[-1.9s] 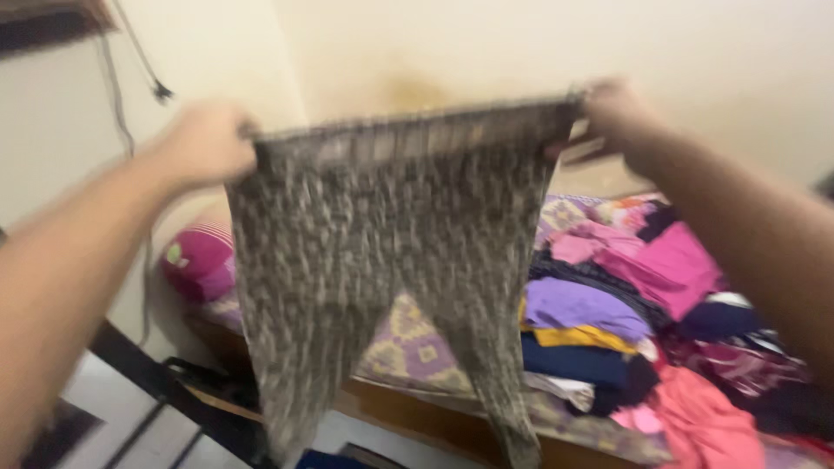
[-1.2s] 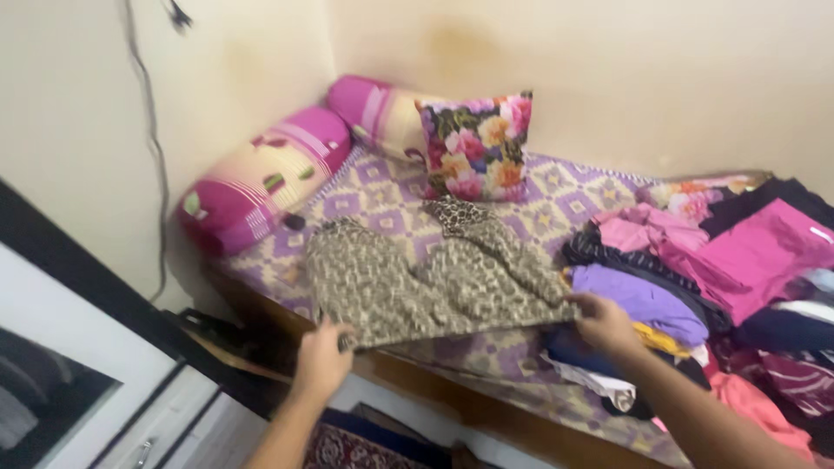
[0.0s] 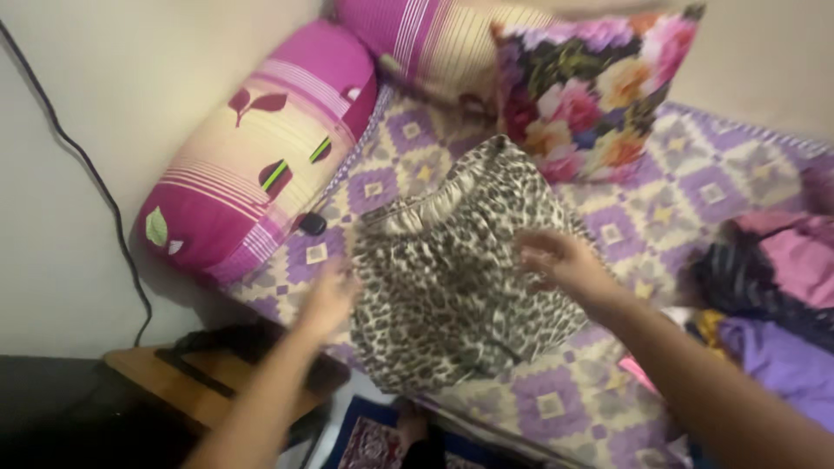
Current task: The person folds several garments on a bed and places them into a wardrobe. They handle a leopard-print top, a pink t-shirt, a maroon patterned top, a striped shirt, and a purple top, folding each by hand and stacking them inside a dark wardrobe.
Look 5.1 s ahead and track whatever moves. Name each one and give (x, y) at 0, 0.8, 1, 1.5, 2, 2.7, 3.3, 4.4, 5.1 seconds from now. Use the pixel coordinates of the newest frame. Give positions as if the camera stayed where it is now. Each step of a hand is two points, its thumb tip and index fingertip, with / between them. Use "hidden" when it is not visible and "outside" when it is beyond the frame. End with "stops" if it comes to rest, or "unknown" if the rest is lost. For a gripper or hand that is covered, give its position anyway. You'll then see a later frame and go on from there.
leopard-print garment: (463, 280) (471, 255) (504, 247) (540, 224) (538, 232) (582, 299) (536, 274) hidden hidden
left hand: (358, 284)/(340, 267) (397, 265)/(403, 277) (473, 223)/(465, 224) (549, 310)/(551, 274) (554, 323)/(540, 290) (551, 331)/(538, 317) (515, 310)/(487, 321) unknown
right hand: (526, 264)/(519, 242) (450, 306)/(447, 280) (541, 278)/(547, 257) (619, 298)/(600, 264) (623, 276)/(599, 261) (651, 296)/(638, 299) (589, 295)/(594, 304) unknown

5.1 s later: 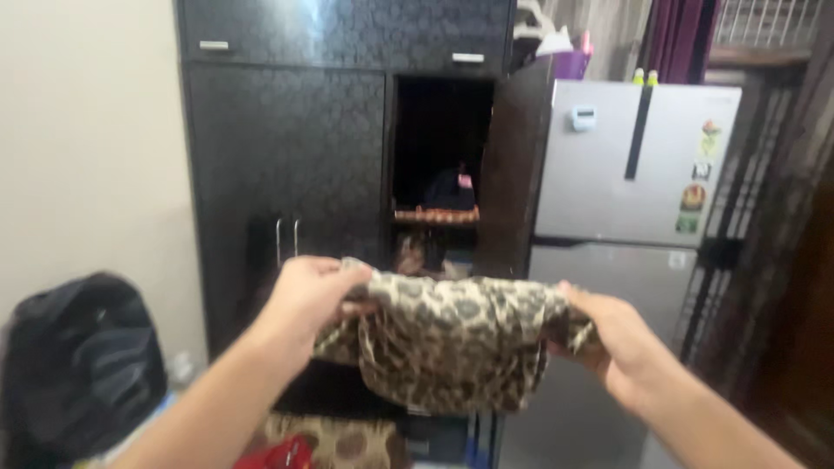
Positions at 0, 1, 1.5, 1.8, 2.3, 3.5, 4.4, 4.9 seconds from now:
leopard-print garment: (453, 336) (539, 105) (531, 115) (539, 111) (506, 94) hidden hidden hidden
left hand: (367, 276)/(373, 284) (502, 65)/(499, 65) (508, 90)/(496, 81) (531, 138)/(537, 119) (496, 115)/(501, 99) (1, 418)/outside outside outside
right hand: (567, 288)/(552, 301) (596, 78)/(597, 82) (562, 88)/(567, 88) (543, 124)/(549, 110) (504, 105)/(505, 102) (153, 345)/(150, 356) (5, 393)/outside (84, 144)/(67, 126)

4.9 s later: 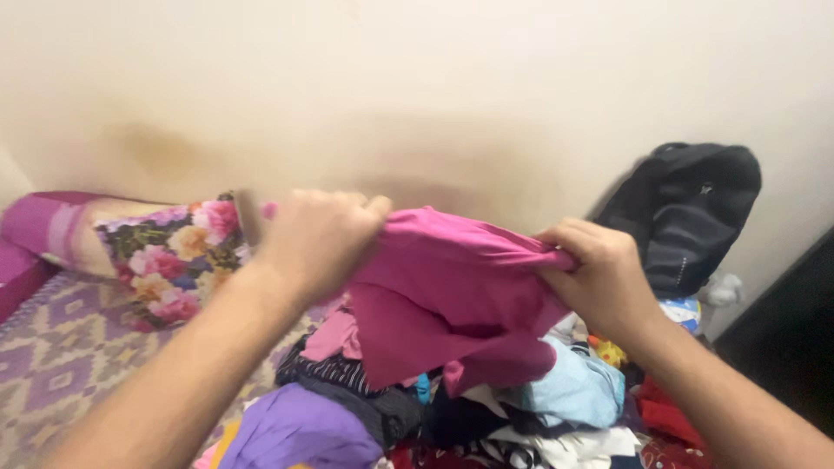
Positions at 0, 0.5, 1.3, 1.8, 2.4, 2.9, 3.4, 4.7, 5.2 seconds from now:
pink printed t-shirt: (450, 293) outside outside outside hidden hidden hidden hidden hidden
left hand: (372, 236)/(367, 219) outside outside outside unknown
right hand: (543, 258)/(538, 240) outside/(478, 428) unknown

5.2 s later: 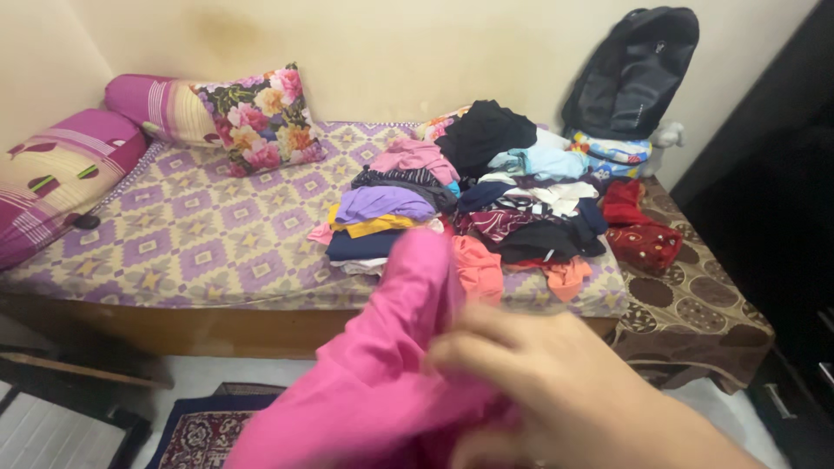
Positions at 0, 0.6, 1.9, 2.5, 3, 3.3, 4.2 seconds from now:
pink printed t-shirt: (384, 384) (455, 221) (428, 391) (418, 343) (500, 409) (505, 380) (477, 369)
left hand: (467, 190)/(447, 184) (434, 176)/(426, 171) (486, 328)/(492, 309) (375, 216)/(387, 203) (451, 356)/(463, 361) (500, 372)/(504, 377) (390, 318)/(394, 313)
right hand: (479, 417)/(441, 365) (588, 210)/(562, 201) (481, 350)/(458, 359) outside/(488, 467) (565, 313)/(506, 332) (599, 309)/(498, 308) (478, 358)/(503, 356)

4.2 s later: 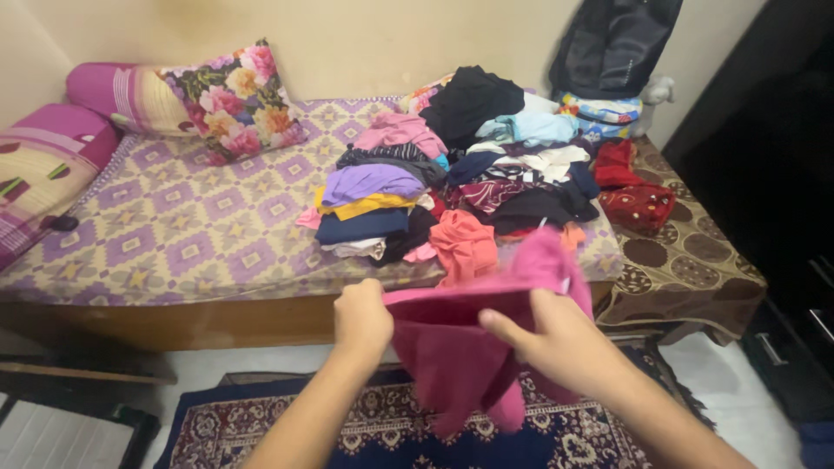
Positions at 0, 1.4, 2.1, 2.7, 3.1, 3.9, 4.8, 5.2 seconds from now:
pink printed t-shirt: (476, 339) (255, 347) (160, 237) (200, 243) (206, 250) (157, 225) (218, 228) (253, 249)
left hand: (379, 298)/(383, 292) (49, 349)/(53, 348) outside (113, 295)/(87, 275) (111, 310)/(110, 316) (6, 253)/(12, 252) (125, 237)/(128, 240) (133, 297)/(120, 306)
right hand: (478, 329)/(502, 323) (339, 255)/(339, 236) (279, 153)/(275, 153) (272, 258)/(290, 241) (266, 257)/(275, 265) (285, 190)/(293, 188) (280, 196)/(292, 198) (317, 247)/(327, 249)

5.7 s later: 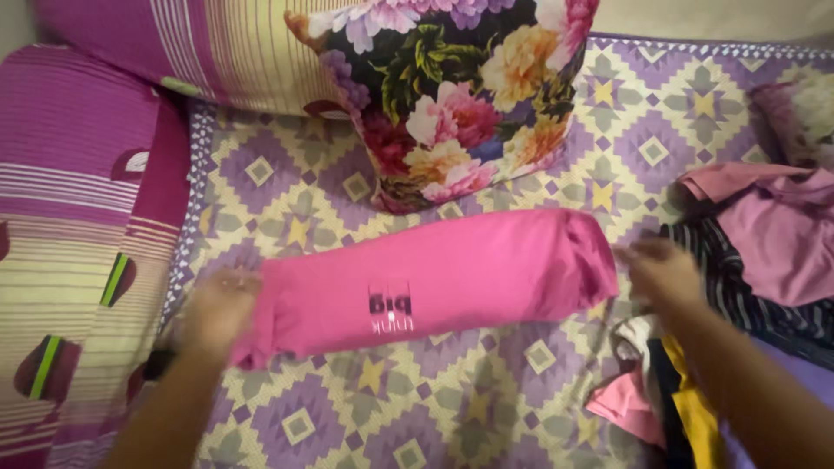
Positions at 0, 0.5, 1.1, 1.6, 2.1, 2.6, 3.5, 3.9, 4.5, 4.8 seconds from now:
pink printed t-shirt: (430, 284) (417, 279) (354, 274) (556, 249) hidden hidden hidden hidden hidden hidden
left hand: (255, 298)/(254, 295) (263, 322)/(250, 332) (295, 283)/(285, 284) (575, 252)/(554, 238) unknown
right hand: (620, 254)/(631, 254) (546, 259)/(549, 256) (442, 359)/(442, 352) outside/(680, 454) unknown

